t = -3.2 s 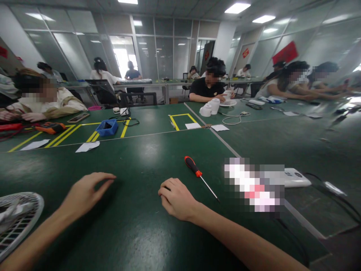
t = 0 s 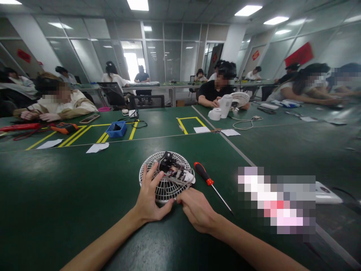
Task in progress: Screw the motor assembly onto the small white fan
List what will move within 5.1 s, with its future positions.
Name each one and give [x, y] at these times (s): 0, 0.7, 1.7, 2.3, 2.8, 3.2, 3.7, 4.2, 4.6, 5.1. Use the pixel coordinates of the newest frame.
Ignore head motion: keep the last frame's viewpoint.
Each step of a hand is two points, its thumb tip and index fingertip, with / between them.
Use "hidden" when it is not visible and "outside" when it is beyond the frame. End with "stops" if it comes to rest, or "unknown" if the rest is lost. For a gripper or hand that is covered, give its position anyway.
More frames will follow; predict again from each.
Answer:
red and black screwdriver: [210, 182] [210, 182] [210, 182] [210, 182] [210, 182] [205, 178] [205, 191] [199, 185] [200, 182] [202, 180]
left hand: [169, 195]/[163, 171] [175, 200]/[178, 198] [171, 197]/[176, 197] [171, 199]/[175, 201] [168, 194]/[173, 192] [168, 193]/[172, 192] [171, 194]/[169, 195] [170, 193]/[167, 194] stops
right hand: [184, 202]/[179, 207] [184, 200]/[175, 184] [180, 203]/[171, 189] [178, 205]/[169, 190] [201, 183]/[198, 169] [200, 177]/[201, 162] [201, 177]/[203, 162] [211, 177]/[216, 161] [213, 177]/[221, 165] [216, 175]/[225, 164]

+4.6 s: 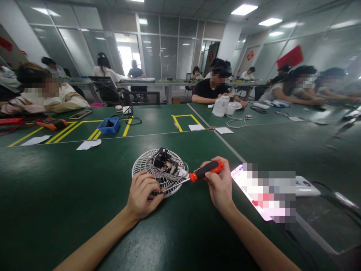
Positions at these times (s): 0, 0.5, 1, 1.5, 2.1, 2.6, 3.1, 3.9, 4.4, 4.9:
red and black screwdriver: [193, 178] [195, 176] [196, 174] [196, 175] [196, 175] [194, 172] [179, 186] [186, 184] [190, 181] [195, 185]
left hand: [163, 189]/[159, 190] [162, 188]/[159, 190] [164, 188]/[160, 189] [164, 187]/[162, 187] [164, 187]/[162, 186] [154, 185]/[158, 182] [137, 182]/[141, 178] [145, 181]/[149, 178] [150, 182]/[154, 179] [153, 186]/[157, 184]
right hand: [206, 172]/[214, 161] [208, 171]/[217, 160] [208, 169]/[217, 159] [210, 169]/[218, 160] [208, 169]/[218, 160] [205, 165]/[214, 160] [189, 179]/[190, 184] [194, 180]/[194, 184] [199, 185]/[199, 180] [198, 193]/[197, 182]

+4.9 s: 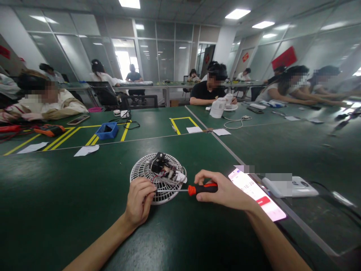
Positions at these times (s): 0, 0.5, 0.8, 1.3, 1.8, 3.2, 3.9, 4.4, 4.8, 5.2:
red and black screwdriver: [192, 190] [187, 195] [186, 196] [191, 190] [208, 177] [202, 181] [203, 183] [203, 184] stops
left hand: [150, 192]/[155, 190] [146, 193]/[152, 191] [145, 193]/[150, 193] [146, 197]/[143, 173] [157, 174]/[148, 155] [160, 173]/[153, 160] [164, 176]/[153, 163] stops
right hand: [196, 198]/[195, 186] [191, 204]/[186, 186] [189, 198]/[190, 198] [194, 187]/[191, 192] [209, 174]/[207, 179] [203, 184]/[206, 184] [203, 182]/[207, 188] [203, 185]/[208, 189] [202, 195]/[208, 186] [202, 194]/[205, 187]

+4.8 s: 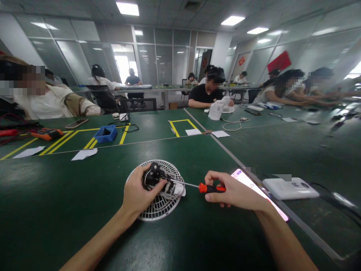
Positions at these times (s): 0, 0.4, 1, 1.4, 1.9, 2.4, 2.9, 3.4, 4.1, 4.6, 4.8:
white fan grille with motor assembly: [157, 187] [157, 187] [157, 187] [156, 187] [155, 188] [155, 188] [155, 188] [155, 188] [153, 189] [151, 191] [150, 191]
right hand: [202, 198]/[208, 189] [202, 197]/[205, 190] [202, 198]/[209, 188] [204, 188]/[207, 187] [204, 183]/[208, 191] [203, 181]/[207, 192] [203, 183]/[205, 193] [202, 189]/[205, 191] [201, 185]/[201, 188] [204, 183]/[207, 181] [205, 181]/[207, 180]

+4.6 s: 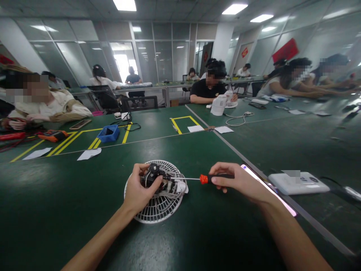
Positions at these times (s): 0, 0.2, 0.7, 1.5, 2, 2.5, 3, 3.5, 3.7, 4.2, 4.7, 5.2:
right hand: [209, 180]/[211, 178] [209, 178]/[211, 177] [206, 170]/[207, 177] [209, 176]/[211, 171] [209, 174]/[209, 172] [212, 166]/[208, 172] [211, 172]/[211, 170] [211, 174]/[209, 169] [210, 174]/[208, 171] [211, 175]/[211, 168] [211, 170]/[210, 169] [213, 162]/[208, 169]

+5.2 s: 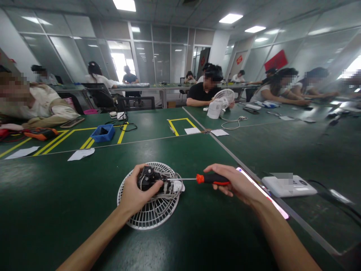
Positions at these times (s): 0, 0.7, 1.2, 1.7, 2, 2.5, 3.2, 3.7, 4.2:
right hand: [210, 165]/[204, 171] [207, 171]/[204, 171] [207, 167]/[203, 172] [208, 170]/[204, 171] [207, 173]/[204, 170] [208, 181]/[205, 167] [208, 174]/[204, 165] [209, 182]/[207, 165] [208, 167]/[203, 169]

